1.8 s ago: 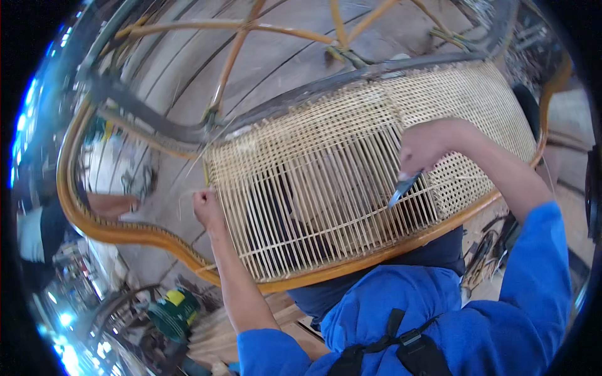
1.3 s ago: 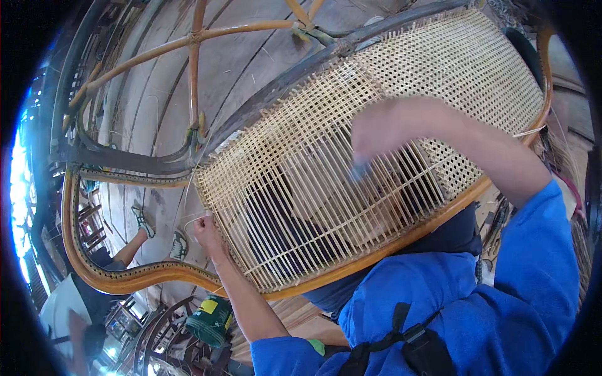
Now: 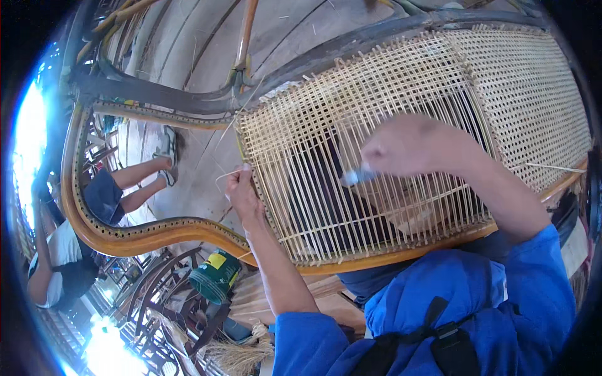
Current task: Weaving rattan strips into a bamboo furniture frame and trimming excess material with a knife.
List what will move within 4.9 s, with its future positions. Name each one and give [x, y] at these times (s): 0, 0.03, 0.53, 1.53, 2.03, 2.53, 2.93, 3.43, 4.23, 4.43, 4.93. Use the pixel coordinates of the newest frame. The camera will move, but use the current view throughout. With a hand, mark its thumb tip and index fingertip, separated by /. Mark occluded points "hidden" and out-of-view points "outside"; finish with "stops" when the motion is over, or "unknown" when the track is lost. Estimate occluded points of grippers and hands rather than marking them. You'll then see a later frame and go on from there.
knife with dark handle: [358, 176] [364, 186] [324, 186] [293, 158] [291, 170] [284, 152] [335, 140] [352, 151] [313, 165] [303, 137] [338, 141]
thin rattan weaving strip: [340, 136] [338, 137] [339, 135] [342, 136] [342, 134] [344, 132] [344, 131] [340, 125] [329, 121] [329, 128] [351, 121]
left hand: [247, 166]/[246, 167] [248, 165]/[246, 167] [247, 166]/[245, 168] [247, 162]/[246, 166] [246, 163]/[244, 167] [245, 164]/[245, 169] [244, 162]/[244, 165] [251, 158]/[254, 161] [251, 160]/[256, 163] [249, 163]/[253, 166] [308, 150]/[279, 144]
right hand: [369, 149]/[388, 157] [370, 156]/[389, 162] [334, 165]/[352, 168] [302, 155]/[312, 157] [294, 165]/[312, 167] [290, 141]/[302, 141] [350, 128]/[367, 137] [354, 131]/[361, 131] [314, 146]/[324, 143] [315, 125]/[318, 121] [347, 145]/[364, 153]

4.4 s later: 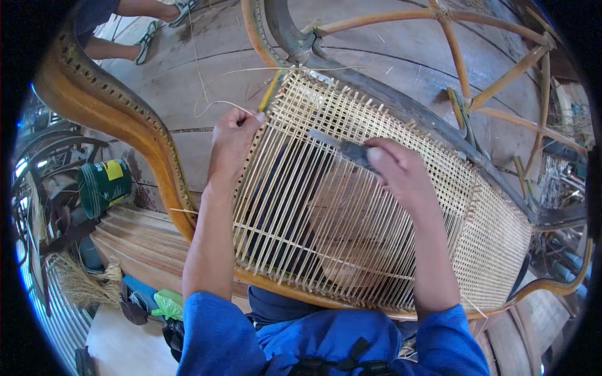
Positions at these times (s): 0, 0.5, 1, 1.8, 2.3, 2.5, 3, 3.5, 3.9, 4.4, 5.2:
knife with dark handle: [348, 149] [361, 175] [361, 190] [400, 230] [412, 205] [394, 240] [414, 197] [387, 222] [411, 180] [428, 228] [434, 220]
thin rattan weaving strip: [363, 158] [375, 167] stops
left hand: [261, 115]/[258, 120] [325, 156]/[307, 126] [328, 158]/[313, 130] [362, 169]/[367, 154] [360, 169]/[364, 166] [363, 170]/[363, 167] [365, 166]/[368, 166] [351, 157]/[355, 152] [356, 162]/[366, 142] [371, 293]/[385, 252] [375, 302]/[387, 261]
right hand: [374, 152]/[370, 149] [366, 185]/[370, 200] [369, 197]/[370, 209] [415, 217]/[413, 222] [425, 207]/[420, 212] [412, 232]/[415, 239] [429, 200]/[428, 208] [405, 207]/[415, 222] [423, 191]/[422, 197] [445, 227]/[440, 231] [448, 221]/[450, 230]

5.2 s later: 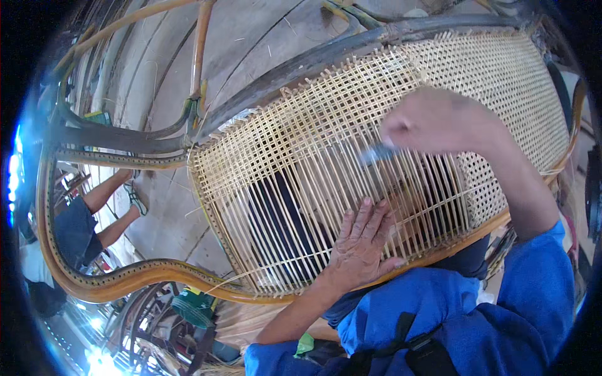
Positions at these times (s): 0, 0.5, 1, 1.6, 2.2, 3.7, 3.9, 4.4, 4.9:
knife with dark handle: [378, 153] [379, 105] [410, 116] [381, 160] [353, 163] [310, 152] [305, 164] [300, 167] [319, 160]
left hand: [404, 262]/[389, 214] [448, 247]/[449, 200] [447, 251]/[451, 204] [445, 252]/[448, 203] [423, 276]/[432, 228] [277, 186]/[248, 174] [278, 176]/[247, 166] [277, 174]/[250, 164] [289, 169]/[248, 164]
right hand: [393, 140]/[410, 142] [400, 111]/[399, 105] [416, 106]/[420, 108] [396, 145]/[409, 149] [370, 155]/[374, 149] [323, 149]/[327, 147] [314, 163]/[319, 156] [307, 166]/[316, 167] [326, 159]/[331, 158]

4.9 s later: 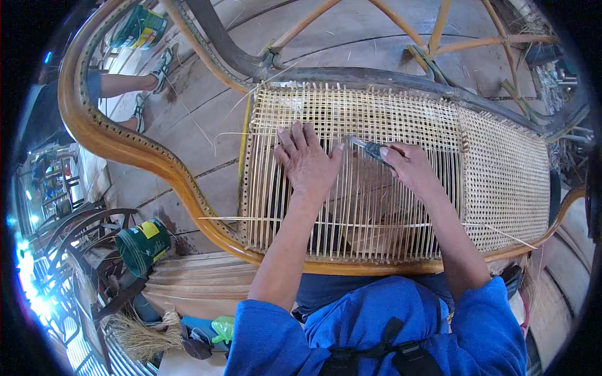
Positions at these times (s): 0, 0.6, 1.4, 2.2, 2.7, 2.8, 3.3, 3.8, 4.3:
knife with dark handle: [373, 149] [383, 142] [379, 145] [372, 142] [358, 156] [350, 178] [326, 156] [319, 138] [304, 134]
left hand: [338, 146]/[304, 124] [350, 173]/[329, 147] [331, 153]/[322, 142] [335, 153]/[320, 137] [352, 236]/[337, 200] [357, 255]/[343, 218] [356, 257]/[344, 225] [244, 137]/[249, 140] [244, 133]/[246, 137]
right hand: [382, 150]/[379, 154] [397, 143]/[396, 151] [393, 145]/[393, 161] [384, 140]/[385, 152] [373, 156]/[384, 164] [364, 159]/[375, 165] [341, 143]/[354, 154] [331, 139]/[342, 151] [315, 131]/[319, 140]

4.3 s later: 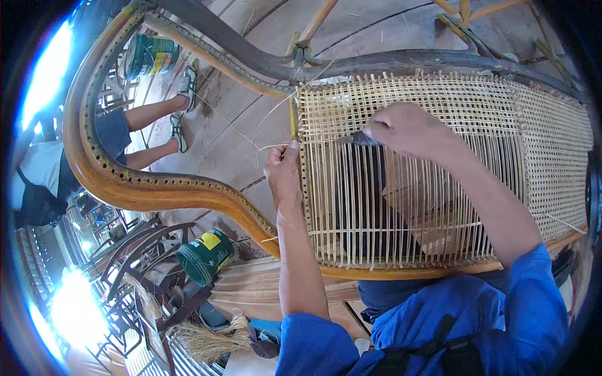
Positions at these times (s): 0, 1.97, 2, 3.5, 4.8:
knife with dark handle: [358, 138] [445, 130] [445, 122] [445, 141] [466, 146]
left hand: [293, 142]/[295, 146] [292, 144]/[296, 147] [292, 148]/[293, 149] [419, 145]/[400, 126] [438, 143]/[415, 121]
right hand: [370, 134]/[376, 142] [456, 126]/[464, 132] [458, 122]/[465, 128] [458, 144]/[457, 154] [477, 148]/[475, 160]

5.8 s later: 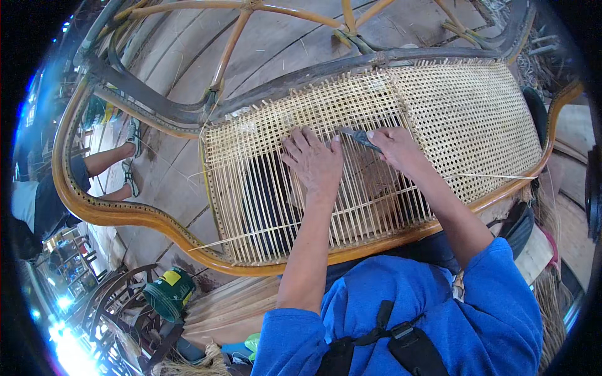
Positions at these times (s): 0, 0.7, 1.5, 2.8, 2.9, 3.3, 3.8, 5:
knife with dark handle: [360, 137] [350, 143] [354, 148] [383, 138] [372, 105] [380, 109] [369, 122] [329, 171]
left hand: [333, 140]/[301, 129] [312, 138]/[305, 128] [314, 137]/[309, 136] [385, 221]/[382, 197] [393, 230]/[392, 205] [378, 177]/[371, 162] [366, 145]/[353, 133] [212, 213]/[200, 209]
right hand: [370, 133]/[370, 147] [363, 146]/[370, 145] [354, 130]/[369, 134] [384, 120]/[404, 126] [380, 104]/[401, 112] [389, 96]/[401, 106] [380, 113]/[396, 120] [334, 149]/[352, 153]

